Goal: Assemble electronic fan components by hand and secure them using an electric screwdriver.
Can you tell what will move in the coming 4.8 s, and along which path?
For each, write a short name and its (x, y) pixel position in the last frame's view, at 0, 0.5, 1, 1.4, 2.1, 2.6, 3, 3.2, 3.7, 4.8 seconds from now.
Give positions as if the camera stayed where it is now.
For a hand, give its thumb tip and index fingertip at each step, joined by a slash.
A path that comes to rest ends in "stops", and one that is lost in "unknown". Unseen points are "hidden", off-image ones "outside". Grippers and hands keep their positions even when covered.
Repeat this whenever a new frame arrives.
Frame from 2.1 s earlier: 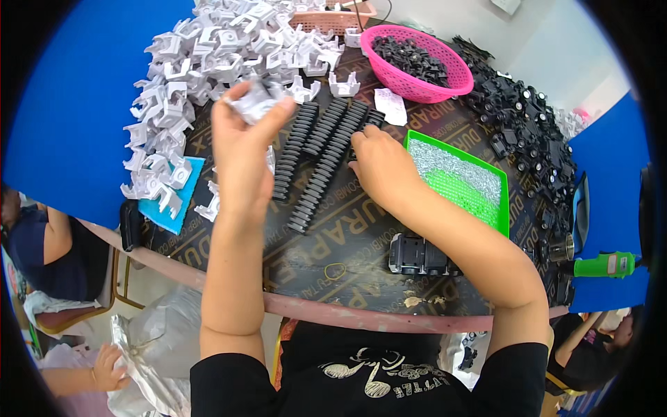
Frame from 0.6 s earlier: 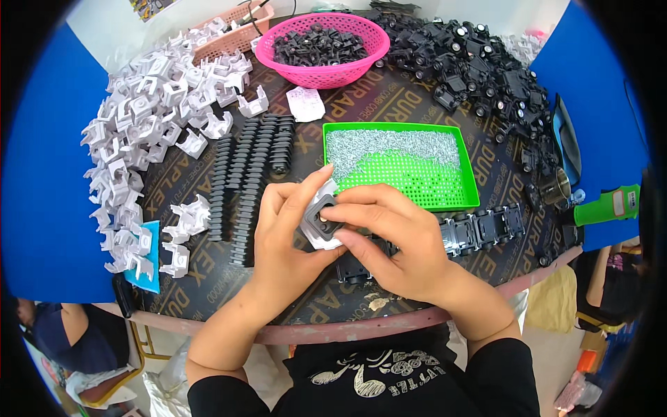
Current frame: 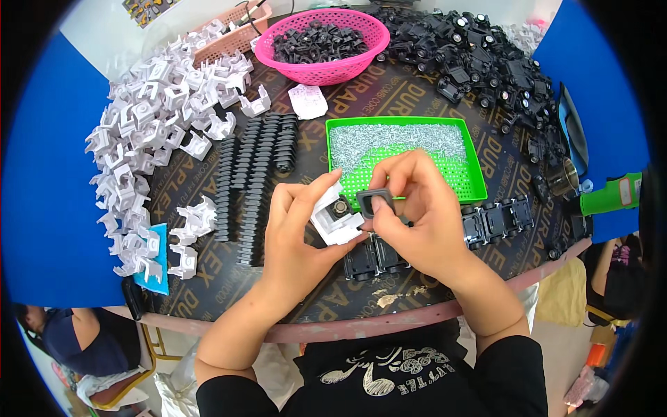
white plastic housing: (333, 217) (333, 225) (301, 190) (316, 190) (313, 211) (313, 224) (308, 222) (305, 230) (279, 219) hidden
small black square insert: (375, 201) (352, 212) (321, 182) (335, 185) hidden hidden hidden hidden hidden hidden
black wheeled chassis: hidden hidden hidden hidden (342, 197) (342, 212) (324, 211) (326, 215) (318, 243) (527, 219)
row of black and white wheeled assemblies: (464, 229) (464, 229) (464, 229) (464, 229) (464, 229) (464, 229) (464, 229) (464, 229) (464, 229) (420, 240)
left hand: (353, 235)/(340, 173) (355, 238)/(343, 180) (331, 213)/(289, 159) (339, 216)/(305, 160) (356, 233)/(322, 167) (362, 249)/(322, 171) (361, 248)/(314, 167) (352, 241)/(304, 171) (327, 241)/(268, 230) (324, 294)/(261, 247)
right hand: (370, 203)/(376, 181) (351, 214)/(368, 207) (375, 172)/(390, 130) (492, 128)/(504, 107) (367, 227)/(344, 175) (363, 261)/(337, 204) (356, 266)/(324, 211) (343, 263)/(343, 199) (320, 262)/(331, 229) (503, 225)/(513, 228)

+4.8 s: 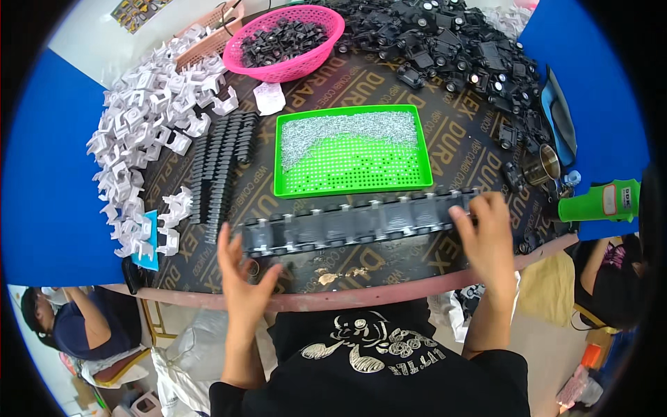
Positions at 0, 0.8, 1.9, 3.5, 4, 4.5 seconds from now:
black wheeled chassis: (479, 205) (417, 220) stops
row of black and white wheeled assemblies: (356, 223) (320, 229) stops
green electric screwdriver: hidden (588, 178) (489, 136) (484, 142) (465, 131) (478, 158)
left hand: (277, 270)/(223, 228) (337, 237)/(324, 184) (414, 258)/(412, 204) (419, 255)/(411, 205) (414, 257)/(405, 205) (414, 256)/(411, 205)
right hand: (456, 212)/(470, 215) (590, 188)/(610, 169) (440, 140)/(451, 116) (497, 185)/(503, 148) (436, 138)/(448, 119) (510, 205)/(511, 158)

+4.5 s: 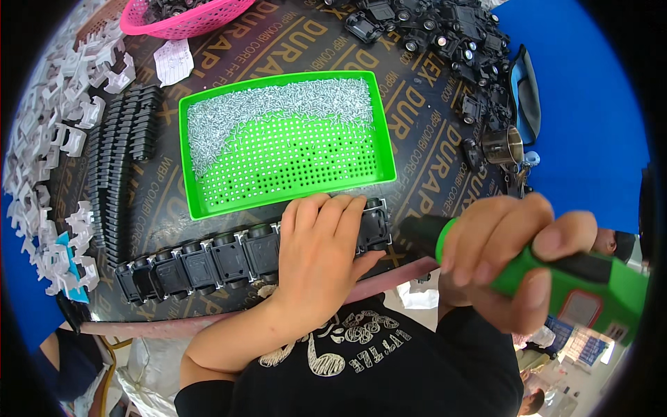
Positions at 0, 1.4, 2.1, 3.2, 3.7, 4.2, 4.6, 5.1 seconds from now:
green electric screwdriver: (547, 279) (499, 169) (552, 250) (528, 184) (492, 150) (554, 289) (527, 301) (520, 304)
right hand: (532, 290)/(551, 233) (432, 143)/(444, 113) (548, 242)/(552, 189) (463, 149)/(479, 118) (414, 123)/(429, 101) (530, 284)/(541, 228) (468, 296)/(487, 250) (436, 332)/(447, 300)

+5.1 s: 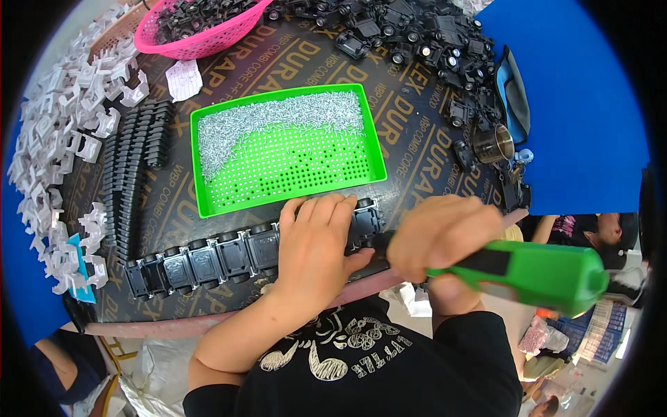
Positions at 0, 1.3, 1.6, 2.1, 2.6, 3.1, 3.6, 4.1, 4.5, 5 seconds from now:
green electric screwdriver: (511, 269) (532, 282) (501, 267) (495, 288) (508, 209) (506, 212) (477, 150) (463, 143) (477, 258) (440, 261)
left hand: (359, 251)/(352, 199) (370, 251)/(365, 211) (358, 251)/(354, 197) (359, 246)/(356, 198) (351, 309)/(316, 238) (381, 312)/(382, 246) (359, 276)/(364, 224) (342, 270)/(323, 210) (346, 262)/(328, 209) (343, 262)/(325, 211)
right hand: (427, 305)/(434, 271) (509, 307)/(525, 251) (402, 275)/(412, 254) (409, 292)/(433, 257) (462, 187)/(469, 164) (462, 186)/(470, 164) (414, 128)/(419, 101) (406, 120)/(414, 95) (482, 272)/(486, 206) (350, 283)/(366, 242)

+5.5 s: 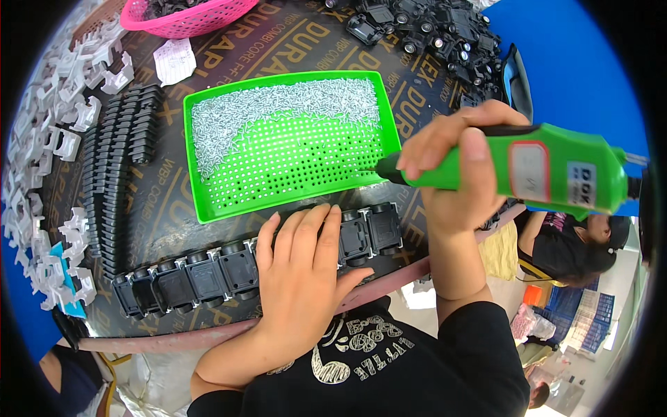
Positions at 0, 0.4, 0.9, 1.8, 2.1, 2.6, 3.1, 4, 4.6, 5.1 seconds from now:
green electric screwdriver: (519, 167) (514, 172) (500, 297) (512, 153) (506, 163) (552, 258) (508, 321) (506, 317) (501, 325) (546, 264)
left hand: (360, 271)/(337, 213) (355, 269)/(332, 216) (354, 265)/(332, 215) (363, 269)/(342, 208) (361, 269)/(343, 215) (361, 270)/(346, 209) (360, 259)/(342, 208) (355, 268)/(355, 252) (353, 263)/(345, 211) (358, 267)/(343, 213)
right hand: (488, 140)/(479, 108) (478, 145)/(471, 109) (451, 329)/(482, 253) (473, 125)/(469, 97) (460, 133)/(462, 107) (572, 263)/(576, 212) (475, 336)/(496, 276) (464, 334)/(485, 291) (424, 353)/(433, 316) (537, 271)/(539, 226)

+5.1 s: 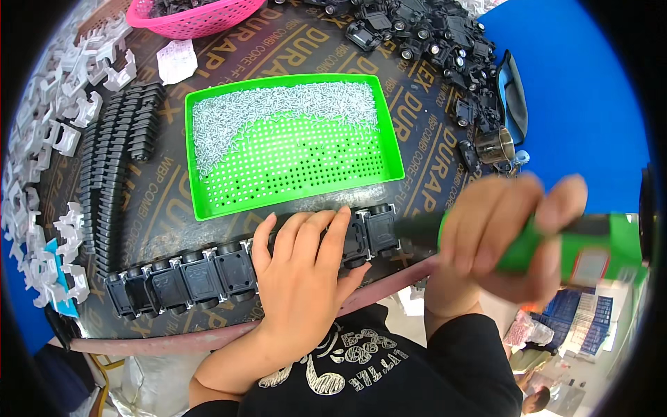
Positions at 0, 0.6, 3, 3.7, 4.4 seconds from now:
row of black and white wheeled assemblies: (250, 267) (250, 267) (250, 267) (254, 247) (288, 253)
green electric screwdriver: (547, 245) (498, 151) (548, 228) (559, 213) (502, 149)
left hand: (356, 268)/(341, 213) (344, 276)/(329, 214) (400, 302)/(379, 227) (111, 307)/(95, 284) (376, 280)/(372, 217)
right hand: (539, 253)/(537, 209) (459, 123)/(453, 94) (560, 198)/(550, 177) (581, 189)/(568, 157) (437, 120)/(440, 96)

